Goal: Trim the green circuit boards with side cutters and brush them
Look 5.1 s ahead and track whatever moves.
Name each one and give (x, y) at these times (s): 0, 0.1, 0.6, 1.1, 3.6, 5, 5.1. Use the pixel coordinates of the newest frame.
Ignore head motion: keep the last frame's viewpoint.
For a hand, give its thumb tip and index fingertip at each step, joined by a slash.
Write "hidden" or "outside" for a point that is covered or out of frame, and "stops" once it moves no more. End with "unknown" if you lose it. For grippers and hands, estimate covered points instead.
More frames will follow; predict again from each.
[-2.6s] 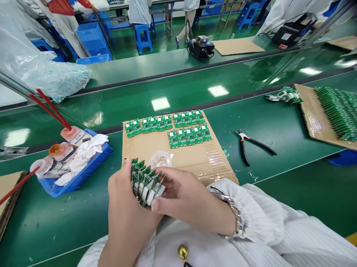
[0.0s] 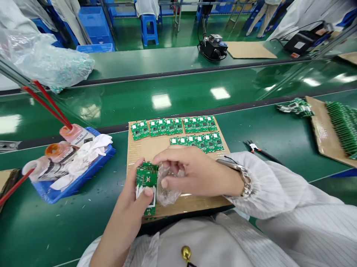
stack of green circuit boards: (147, 188) (150, 193) (152, 205) hidden hidden (180, 229) (179, 223)
side cutters with black and orange handles: (260, 151) (260, 151) hidden hidden (260, 156) (283, 228) (267, 233)
single green circuit board: (147, 188) (150, 191) (155, 204) (158, 194) (168, 147) stops
left hand: (149, 179)/(144, 159) (153, 183)/(148, 159) (143, 189)/(158, 171) unknown
right hand: (164, 174)/(152, 162) (162, 187)/(141, 171) (167, 192)/(151, 200) (173, 190)/(154, 180) (249, 165)/(264, 151) (254, 239)/(239, 204) (248, 224)/(240, 193)

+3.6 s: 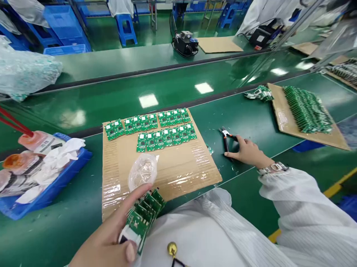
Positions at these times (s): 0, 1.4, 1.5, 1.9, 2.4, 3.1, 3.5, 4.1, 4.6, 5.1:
stack of green circuit boards: hidden (145, 216) (145, 211) (144, 209) (143, 203) (138, 202) (136, 201) (135, 210) (140, 212) (142, 208)
side cutters with black and orange handles: (230, 141) (213, 193) (196, 200) (166, 190) (164, 183) (159, 184) (160, 184) (165, 180) (160, 182) (157, 179)
right hand: (224, 152)/(236, 137) (212, 212)/(200, 185) (208, 200)/(196, 174) (192, 190)/(182, 168) (186, 188)/(178, 170) (181, 195)/(170, 178) (179, 197)/(169, 179) (188, 185)/(176, 169) (186, 182)/(173, 170) (182, 183)/(172, 172)

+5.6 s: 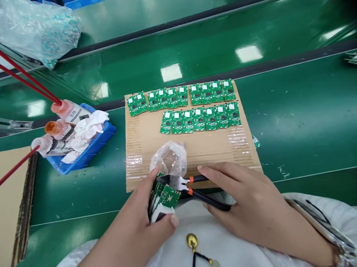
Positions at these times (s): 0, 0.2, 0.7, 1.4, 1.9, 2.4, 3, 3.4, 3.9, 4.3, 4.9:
side cutters with black and orange handles: (191, 185) (198, 184) (206, 188) (202, 184) (198, 180) (194, 180) (193, 177) (194, 179) (193, 177) (193, 178) (206, 177)
left hand: (168, 208)/(158, 168) (166, 213)/(156, 166) (172, 222)/(145, 166) (172, 214)/(150, 164) (168, 207)/(152, 163) (174, 208)/(155, 164) (175, 205)/(155, 163) (177, 205)/(159, 162) (175, 207)/(159, 164) stops
right hand: (212, 190)/(200, 169) (216, 185)/(209, 163) (227, 180)/(218, 163) (225, 174)/(217, 164) (226, 171)/(211, 160) (229, 169)/(208, 163) (229, 171)/(207, 162) (223, 174)/(205, 163) (225, 172)/(206, 163) (222, 177)/(204, 161) (229, 174)/(217, 156)

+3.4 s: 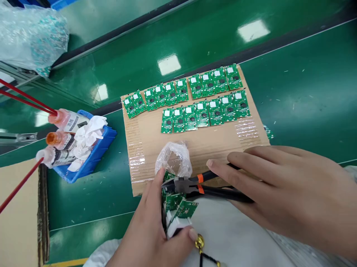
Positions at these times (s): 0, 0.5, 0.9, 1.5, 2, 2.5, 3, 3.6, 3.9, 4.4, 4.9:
stack of green circuit boards: (177, 207) (177, 206) (177, 205) (177, 207) (175, 212) (176, 210) (175, 205) (177, 207) (178, 208) (177, 216) (177, 221)
side cutters with black and orange handles: (201, 184) (200, 182) (200, 182) (215, 182) (221, 186) (214, 183) (205, 176) (200, 180) (201, 182) (221, 180) (216, 182)
left hand: (185, 211)/(162, 166) (183, 214)/(163, 168) (182, 215)/(163, 167) (183, 216)/(162, 167) (185, 228)/(159, 170) (183, 222)/(151, 169) (186, 219)/(151, 165) (181, 211)/(158, 167) (182, 212)/(159, 168) (185, 234)/(146, 172) (200, 237)/(154, 165)
right hand: (234, 177)/(213, 165) (236, 175)/(213, 165) (233, 179)/(211, 163) (240, 176)/(226, 159) (246, 176)/(229, 159) (237, 175)/(222, 158) (229, 175)/(218, 158) (225, 182)/(214, 164) (222, 184)/(214, 165) (241, 176)/(234, 158) (242, 176)/(229, 161)

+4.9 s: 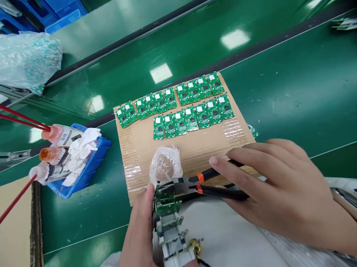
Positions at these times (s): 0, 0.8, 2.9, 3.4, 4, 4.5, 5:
stack of green circuit boards: (172, 226) (170, 216) hidden hidden (136, 228) (123, 230) (131, 191)
side cutters with black and orange handles: (200, 183) (189, 177) (294, 108) stops
single green circuit board: hidden hidden hidden hidden (136, 219) (127, 217) (121, 120)
left hand: (194, 240)/(148, 172) (186, 226)/(137, 179) unknown
right hand: (228, 175)/(213, 162) (213, 175)/(201, 159) (237, 149)/(234, 117) (167, 230)/(152, 234) (144, 215)/(119, 213) (147, 206)/(98, 202) (119, 112)/(126, 117)

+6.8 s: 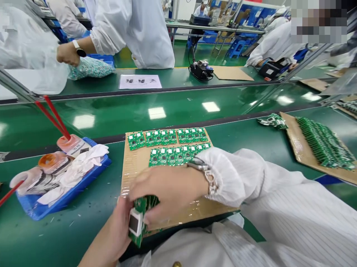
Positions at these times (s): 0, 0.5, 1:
single green circuit board: (137, 221) (140, 198) (144, 175)
right hand: (143, 220)/(131, 210) (158, 235)/(150, 248) (146, 164)/(141, 165)

